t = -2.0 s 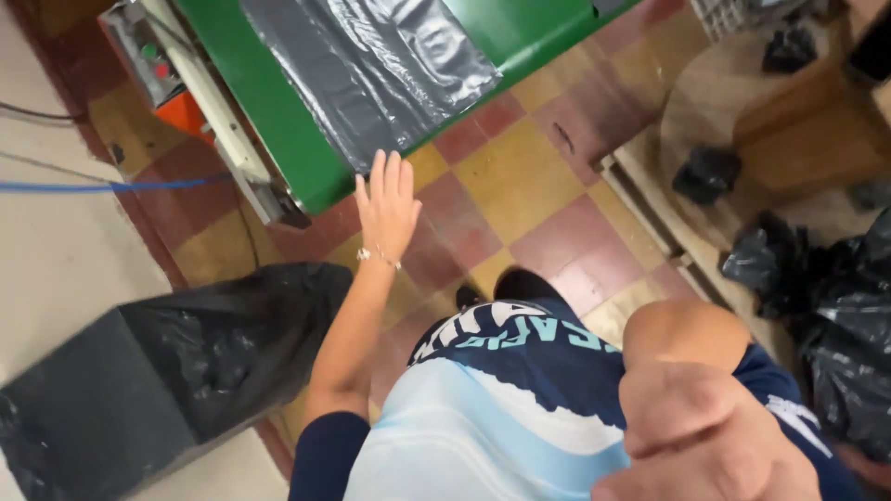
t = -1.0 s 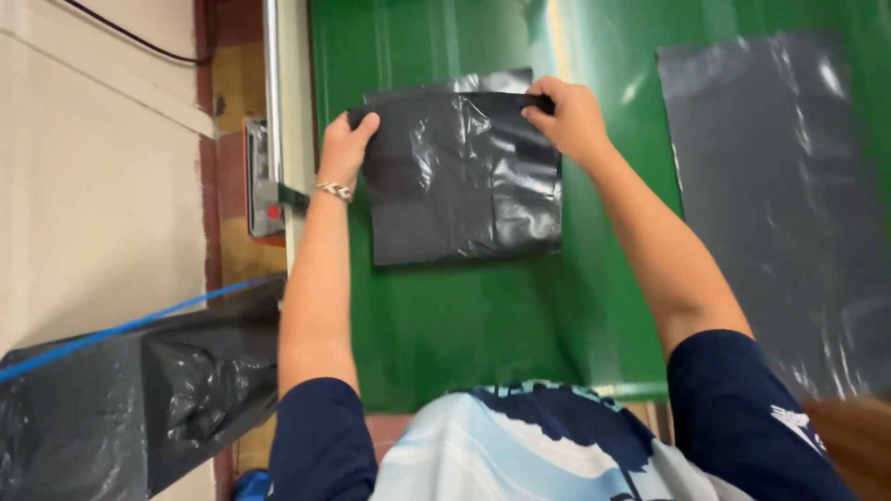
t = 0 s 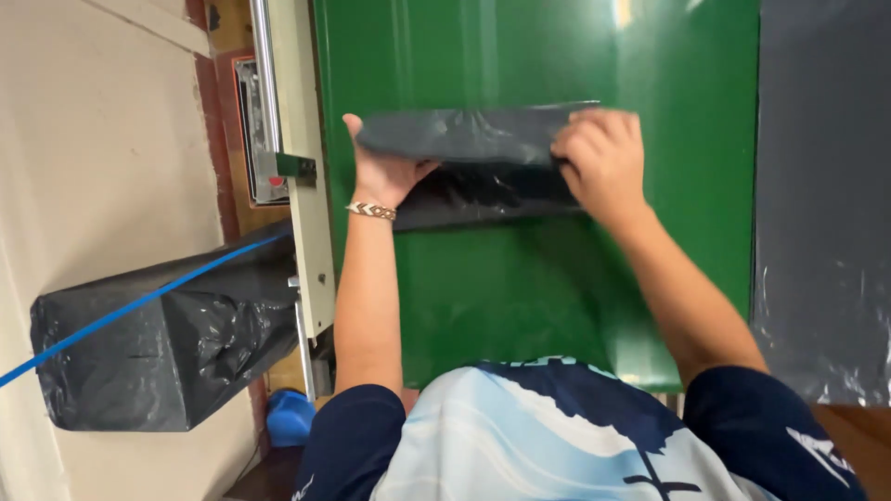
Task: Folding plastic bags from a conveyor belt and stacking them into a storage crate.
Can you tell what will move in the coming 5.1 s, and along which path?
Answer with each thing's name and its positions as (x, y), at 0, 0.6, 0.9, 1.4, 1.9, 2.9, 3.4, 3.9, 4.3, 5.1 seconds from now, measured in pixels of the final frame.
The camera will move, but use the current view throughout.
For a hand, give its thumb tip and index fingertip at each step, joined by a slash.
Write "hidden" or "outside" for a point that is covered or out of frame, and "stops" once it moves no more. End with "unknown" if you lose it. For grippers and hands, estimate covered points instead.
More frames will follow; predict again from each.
dark gray plastic bag: (480, 160) (480, 186) (475, 182) (484, 200) (525, 221) (490, 251) stops
dark gray plastic bag: (828, 195) (828, 195) (828, 195) (828, 195) (828, 195) (756, 146) (692, 180) (677, 133) (675, 152) (683, 183)
left hand: (349, 124)/(420, 117) (471, 171)/(452, 134) (468, 204)/(437, 142) (451, 256)/(444, 255) (491, 198)/(473, 199) (763, 386)/(809, 360) (782, 413)/(808, 404) (748, 101)/(714, 101) (735, 85)/(702, 87) (674, 155)/(713, 167)
right hand: (566, 150)/(561, 151) (497, 213)/(508, 183) (481, 190)/(511, 127) (456, 268)/(444, 229) (544, 234)/(537, 229) (804, 393)/(813, 387) outside outside outside outside

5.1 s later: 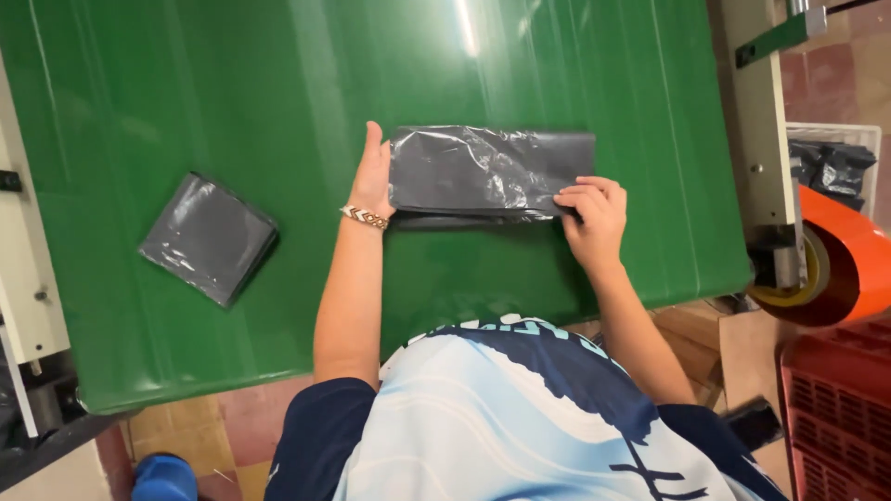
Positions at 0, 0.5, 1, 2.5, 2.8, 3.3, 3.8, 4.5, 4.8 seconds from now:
dark gray plastic bag: (490, 174) (494, 188) (538, 199) (210, 236) (228, 240) (255, 308) (551, 384) outside outside
left hand: (370, 130)/(413, 139) (437, 231)/(430, 223) (511, 154)/(501, 203) (199, 195)/(177, 196) (231, 204)/(204, 182) (271, 286)/(253, 253) (505, 371)/(507, 355) outside outside
right hand: (564, 200)/(557, 202) (550, 221)/(545, 205) (525, 255)/(518, 251) (256, 230)/(261, 216) (273, 237)/(281, 210) (282, 296)/(281, 267) (585, 410)/(599, 385) outside outside

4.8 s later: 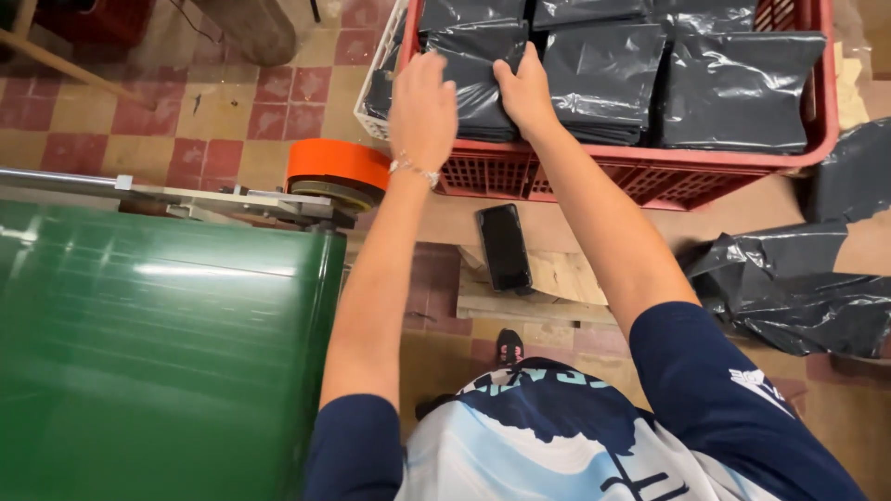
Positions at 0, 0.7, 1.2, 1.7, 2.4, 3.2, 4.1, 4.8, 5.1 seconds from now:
dark gray plastic bag: (475, 86) (467, 112) (467, 112) (467, 112) hidden hidden hidden hidden hidden
dark gray plastic bag: hidden hidden hidden hidden hidden (111, 379) (104, 398) (146, 400) (181, 374)
cracker: hidden hidden hidden (533, 471) (567, 254) (519, 303) (519, 303) hidden hidden
left hand: (447, 86)/(445, 63) (510, 106)/(493, 65) (525, 130)/(508, 94) (410, 350)/(405, 333) (320, 454)/(309, 441) (300, 497)/(251, 490) (237, 452)/(230, 455) (73, 456)/(65, 460) (101, 426)/(100, 433)
right hand: (499, 62)/(520, 42) (621, 297)/(636, 264) outside (540, 461)/(531, 431) (570, 254)/(568, 252) (237, 334)/(236, 301) (214, 341)/(200, 336) (141, 323)/(146, 305) (151, 313)/(148, 296)

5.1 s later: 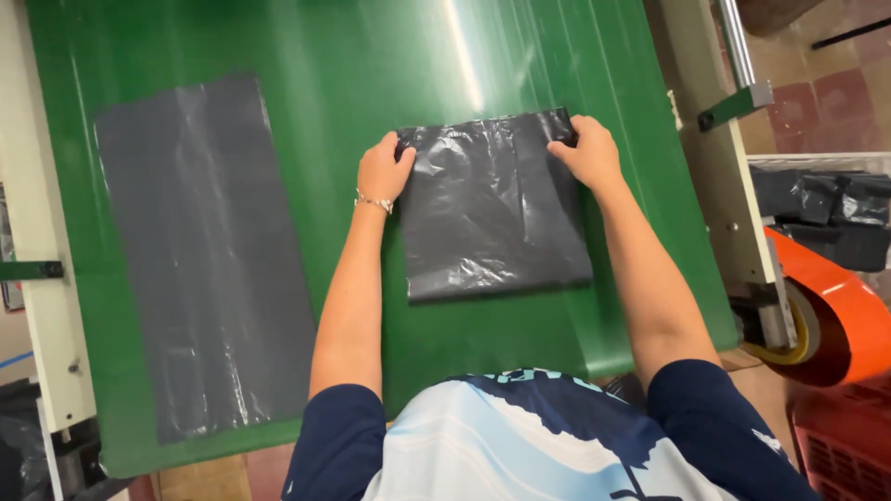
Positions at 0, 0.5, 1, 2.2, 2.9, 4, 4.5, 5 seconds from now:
dark gray plastic bag: (494, 206) (494, 202) (485, 245) (498, 260) (535, 271) (531, 278) stops
dark gray plastic bag: (206, 257) (206, 257) (206, 257) (206, 257) (206, 257) (212, 300) (197, 285) (195, 294)
left hand: (414, 149)/(401, 144) (482, 193)/(476, 185) (374, 208)/(417, 214) (460, 314)/(452, 310) (505, 250)/(484, 252) (319, 391)/(298, 375) (259, 400)/(231, 379) (189, 429)/(188, 419)
right hand: (552, 146)/(569, 134) (539, 143)/(549, 123) (559, 259)/(555, 261) (469, 320)/(460, 284) (567, 293)/(567, 291) (318, 374)/(307, 355) (281, 367)/(263, 378) (311, 394)/(293, 398)

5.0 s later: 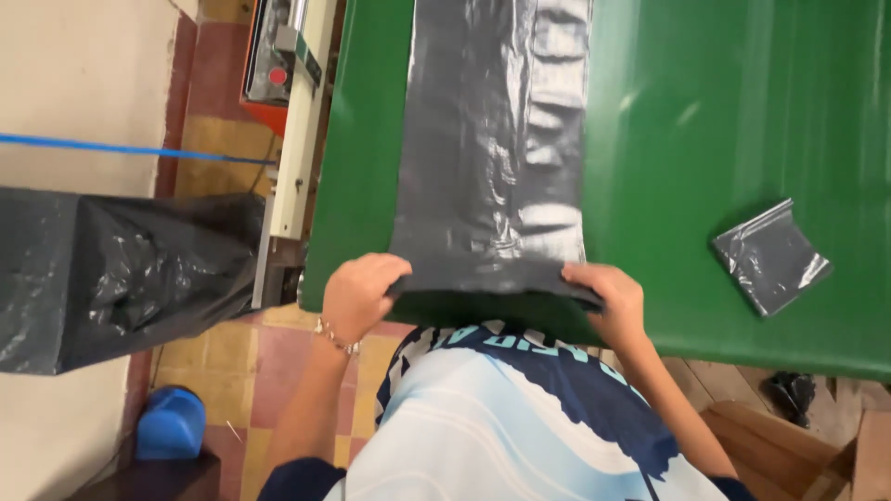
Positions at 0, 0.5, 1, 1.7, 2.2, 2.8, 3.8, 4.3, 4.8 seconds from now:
dark gray plastic bag: (494, 146) (512, 164) (505, 146) (494, 172) (494, 177) (519, 213) (584, 224) (791, 248) (746, 248)
left hand: (401, 282)/(410, 271) (447, 108)/(429, 95) (451, 59)/(439, 44) (400, 100)/(445, 115) (438, 207)/(428, 177) (493, 248)/(479, 253) (581, 202)/(572, 195) (773, 221)/(752, 213) (751, 228)/(743, 205)
right hand: (576, 282)/(565, 279) (610, 149)/(617, 150) (586, 83)/(610, 58) (573, 174)/(577, 175) (570, 220)/(564, 210) (480, 274)/(481, 266) (599, 248)/(622, 243) (826, 275)/(868, 274) (771, 270)/(816, 260)

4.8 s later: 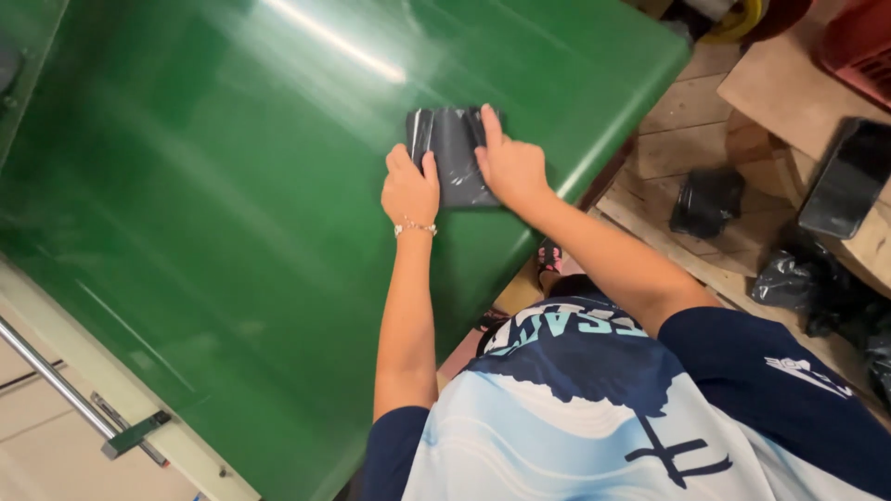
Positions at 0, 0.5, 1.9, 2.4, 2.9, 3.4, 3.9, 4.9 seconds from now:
dark gray plastic bag: (454, 156) (498, 174) outside outside outside hidden hidden hidden
cracker: hidden outside outside outside outside (879, 237) outside hidden
left hand: (427, 154)/(404, 151) (471, 169)/(460, 152) outside (877, 280)/(882, 273) outside/(884, 288) (754, 349)/(753, 352) (528, 422)/(529, 419) (478, 372)/(482, 386)
right hand: (480, 152)/(489, 108) (502, 185)/(516, 104) outside outside outside outside outside (552, 352)/(546, 328)

